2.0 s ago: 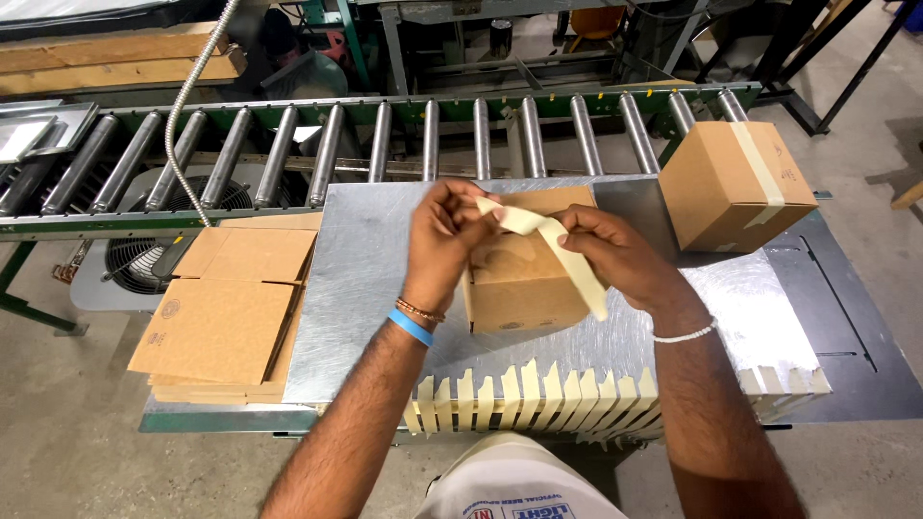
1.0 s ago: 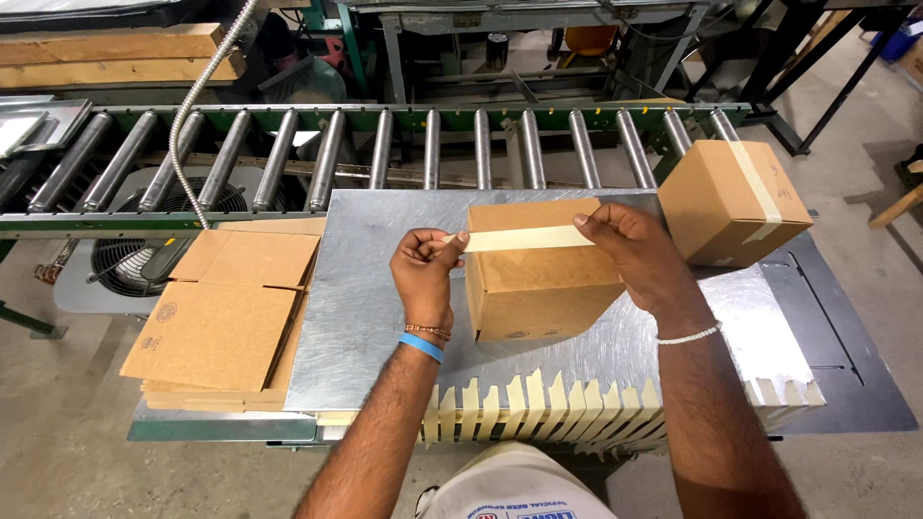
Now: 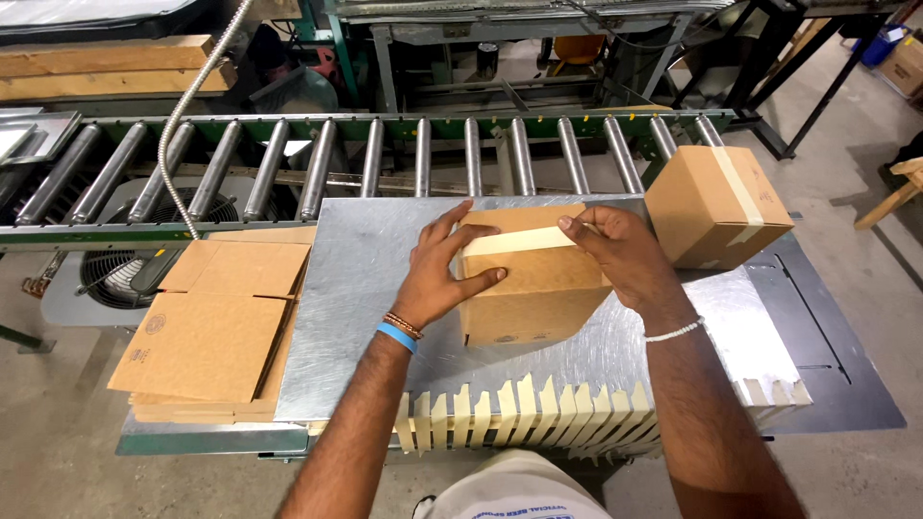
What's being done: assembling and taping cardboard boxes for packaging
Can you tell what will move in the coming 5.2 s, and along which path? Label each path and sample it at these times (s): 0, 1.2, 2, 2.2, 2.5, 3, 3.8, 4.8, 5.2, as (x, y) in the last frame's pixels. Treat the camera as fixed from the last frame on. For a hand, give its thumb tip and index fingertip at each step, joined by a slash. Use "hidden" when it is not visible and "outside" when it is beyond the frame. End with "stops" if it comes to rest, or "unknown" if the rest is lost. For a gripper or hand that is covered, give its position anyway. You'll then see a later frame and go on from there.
masking tape strip: (519, 241) (518, 265) (524, 247) (524, 240) (516, 229) (518, 231) stops
left hand: (502, 278)/(496, 233) (501, 282)/(505, 242) (501, 279)/(503, 233) (502, 280)/(500, 234) (501, 277)/(492, 223) (459, 254)/(459, 255) (455, 239)/(441, 237) (451, 238)/(450, 230) (456, 239)/(450, 216)
right hand: (556, 219)/(564, 236) (562, 268)/(566, 280) (572, 237)/(583, 244) (569, 218)/(579, 232) (561, 194)/(560, 199) (568, 204)/(568, 211) (578, 199)/(579, 212) (575, 215)/(590, 216) (573, 214)/(587, 214)

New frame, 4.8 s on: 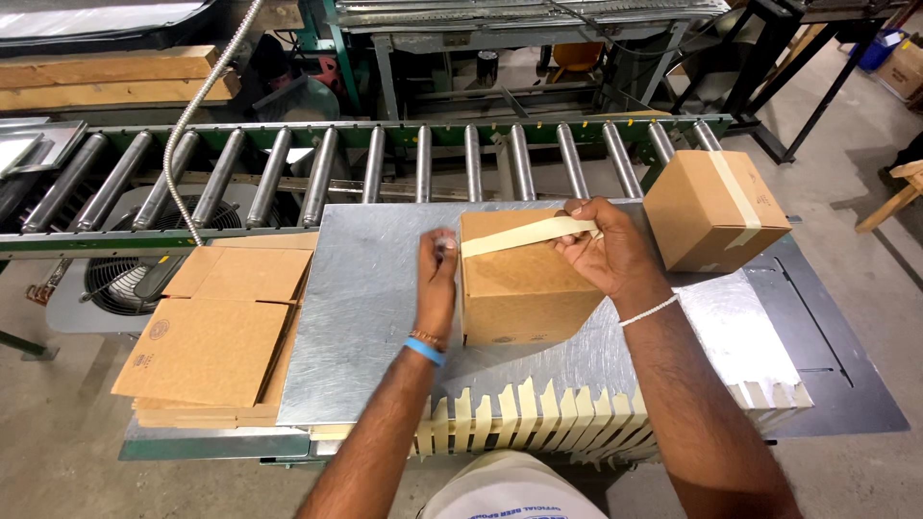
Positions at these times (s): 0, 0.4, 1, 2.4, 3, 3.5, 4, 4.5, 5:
masking tape strip: (526, 234) (525, 232) (527, 233) (525, 249) (506, 250) (532, 250) (533, 251) (525, 249) hidden
left hand: (452, 241)/(451, 233) (457, 241)/(451, 220) (460, 241)/(479, 215) (486, 269)/(488, 237) (608, 300)/(585, 237) (535, 283)/(484, 239) (530, 291)/(486, 241) (499, 253)/(455, 243) (474, 300)/(458, 292)
right hand: (574, 218)/(589, 218) (572, 216)/(586, 217) (572, 216)/(586, 217) (581, 240)/(597, 245) (585, 248)/(600, 256) (578, 243)/(596, 256) (581, 284)/(574, 294) (623, 239)/(579, 245) (604, 299)/(610, 253)

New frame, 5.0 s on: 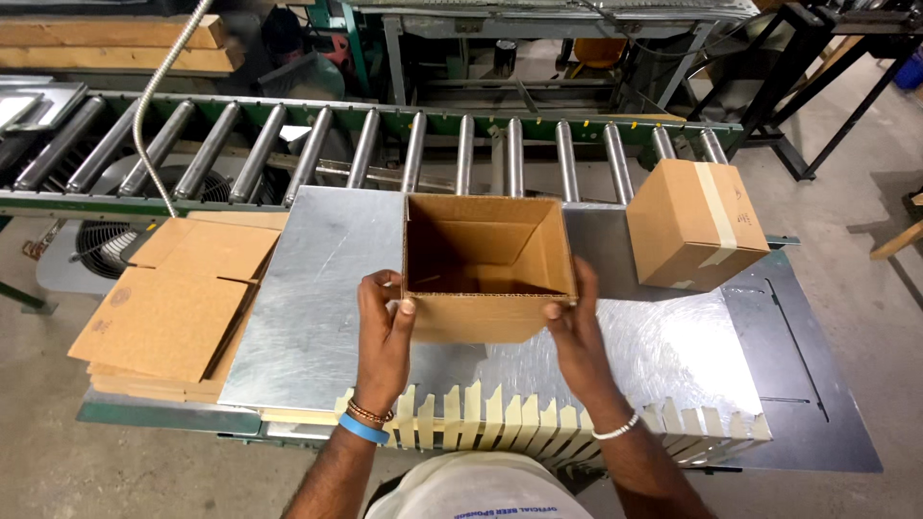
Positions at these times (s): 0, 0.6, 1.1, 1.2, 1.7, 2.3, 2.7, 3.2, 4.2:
small cardboard box: (486, 268) (435, 280) (438, 289) (439, 287) (444, 290) stops
masking tape strip: (351, 415) (351, 415) (351, 415) (351, 415) (351, 415) (349, 418) (331, 478) (424, 452) (422, 273)
left hand: (411, 295)/(405, 284) (414, 300)/(424, 288) (415, 275)/(378, 210) (415, 279)/(403, 236) (356, 321)/(368, 302) (359, 395)/(362, 397) (320, 491)/(319, 499) (419, 400)/(410, 379) (379, 270)/(369, 271)
right hand: (547, 305)/(568, 258) (486, 288)/(478, 268) (478, 275)/(493, 215) (479, 278)/(473, 256) (466, 294)/(477, 265) (472, 298)/(467, 268) (466, 290)/(457, 259) (455, 272)/(448, 276) (470, 262)/(478, 276)

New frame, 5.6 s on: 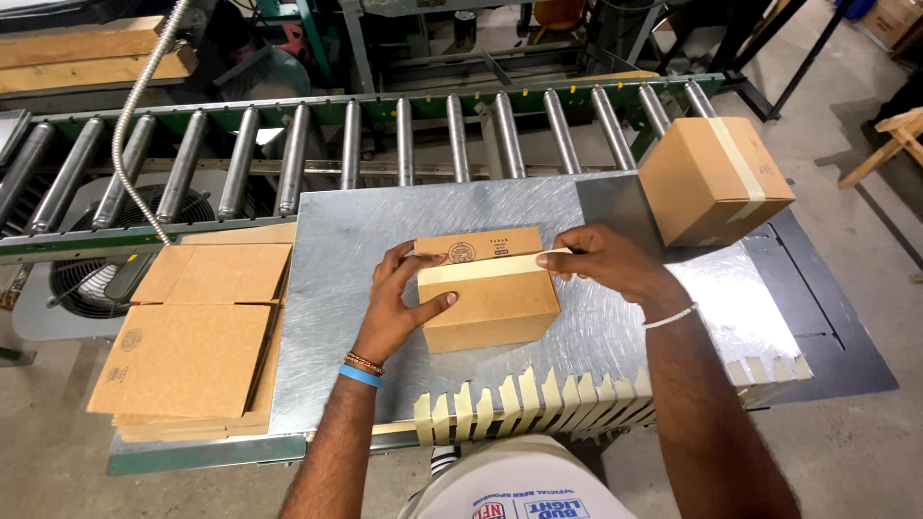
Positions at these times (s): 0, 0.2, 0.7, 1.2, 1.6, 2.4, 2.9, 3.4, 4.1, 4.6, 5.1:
small cardboard box: (486, 288) (487, 288) (488, 288) (483, 290) (483, 289) (484, 274) (564, 217) (608, 191) (638, 180) stops
folding cardboard box: (195, 329) (195, 329) (195, 329) (195, 329) (195, 329) (195, 329) (195, 329) (195, 329) (195, 329) (200, 334) (183, 352)
masking tape strip: (480, 268) (483, 269) (486, 272) (482, 272) (486, 274) (490, 259) (583, 205) (633, 181) (656, 163) stops
left hand: (455, 298)/(443, 259) (456, 299)/(444, 260) (456, 302)/(447, 254) (554, 323)/(506, 262) (475, 314)/(429, 263) (456, 284)/(391, 240) (540, 281)/(503, 253) (603, 222)/(574, 203) (479, 274)/(460, 258) (203, 364)/(180, 411) (159, 419)/(143, 433)
right hand: (537, 263)/(555, 274) (548, 264)/(569, 271) (542, 264)/(553, 276) (537, 260)/(538, 271) (536, 299)/(538, 311) (538, 333)/(546, 251) (592, 272)/(616, 226) (664, 257)/(679, 213) (638, 310)/(646, 287) (496, 318)/(493, 299) (419, 331)/(422, 310)

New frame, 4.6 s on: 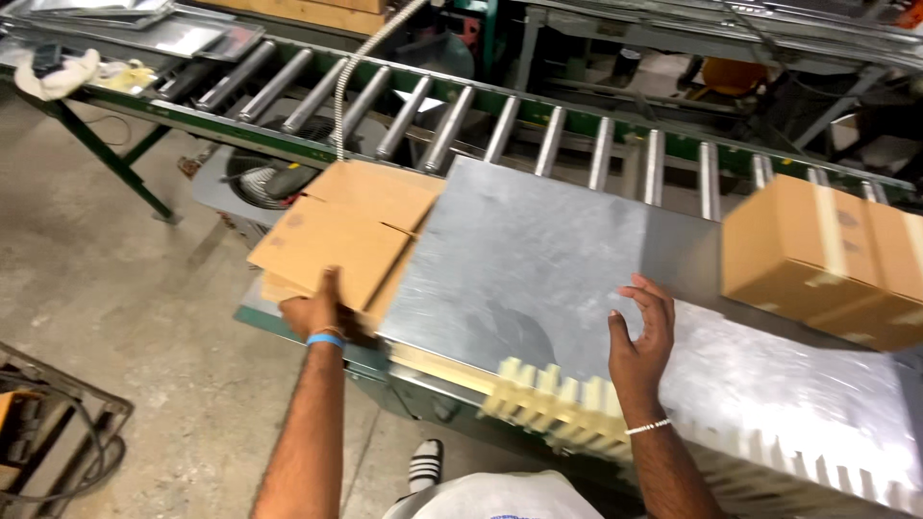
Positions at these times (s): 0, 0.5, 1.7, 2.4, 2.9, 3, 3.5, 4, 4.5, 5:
folding cardboard box: (346, 234) (330, 243) (642, 250) (646, 243) (628, 243) (622, 247) (614, 252) (610, 252) (619, 252) (629, 242)
masking tape strip: (502, 388) (502, 388) (502, 388) (502, 388) (502, 388) (502, 388) (499, 386) (482, 416) (545, 417) (610, 220)
left hand: (339, 258)/(305, 289) (291, 288)/(274, 294) (591, 196)/(578, 186) (608, 251)/(603, 207) (615, 284)/(613, 211) (558, 262)/(550, 222) (517, 365)/(518, 356) (471, 424)/(477, 436) (585, 389)/(596, 367) (594, 169)/(570, 167)
right hand: (613, 313)/(619, 293) (536, 296)/(548, 278) (633, 328)/(719, 243) (660, 254)/(678, 220) (658, 247)/(668, 215) (665, 241)/(670, 213) (662, 242)/(664, 221) (672, 251)/(646, 210) (665, 240)/(652, 220) (637, 253)/(645, 259)

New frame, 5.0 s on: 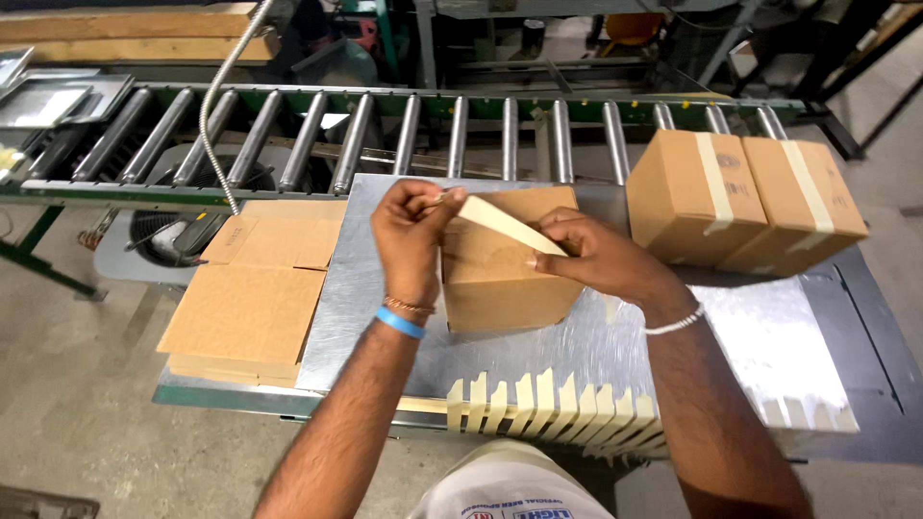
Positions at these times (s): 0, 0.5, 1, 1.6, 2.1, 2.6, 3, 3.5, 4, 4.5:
masking tape strip: (508, 225) (497, 229) (497, 226) (510, 227) (521, 218) (549, 214) (533, 213) (496, 244) (462, 210) (482, 201)
left hand: (464, 187)/(441, 191) (435, 226)/(416, 231) (437, 236)/(431, 239) (483, 253)/(476, 209) (486, 254)/(479, 211) (473, 250)/(463, 209) (483, 253)/(473, 209) (468, 266)/(480, 219) (489, 264)/(473, 223) (415, 212)/(413, 204)
right hand: (525, 264)/(537, 265) (549, 220)/(572, 256) (546, 218)/(572, 253) (577, 229)/(582, 231) (580, 201)/(591, 202) (632, 210)/(636, 214) (583, 207)/(581, 204) (586, 226)/(580, 233) (525, 191)/(521, 196) (554, 177)/(551, 178)

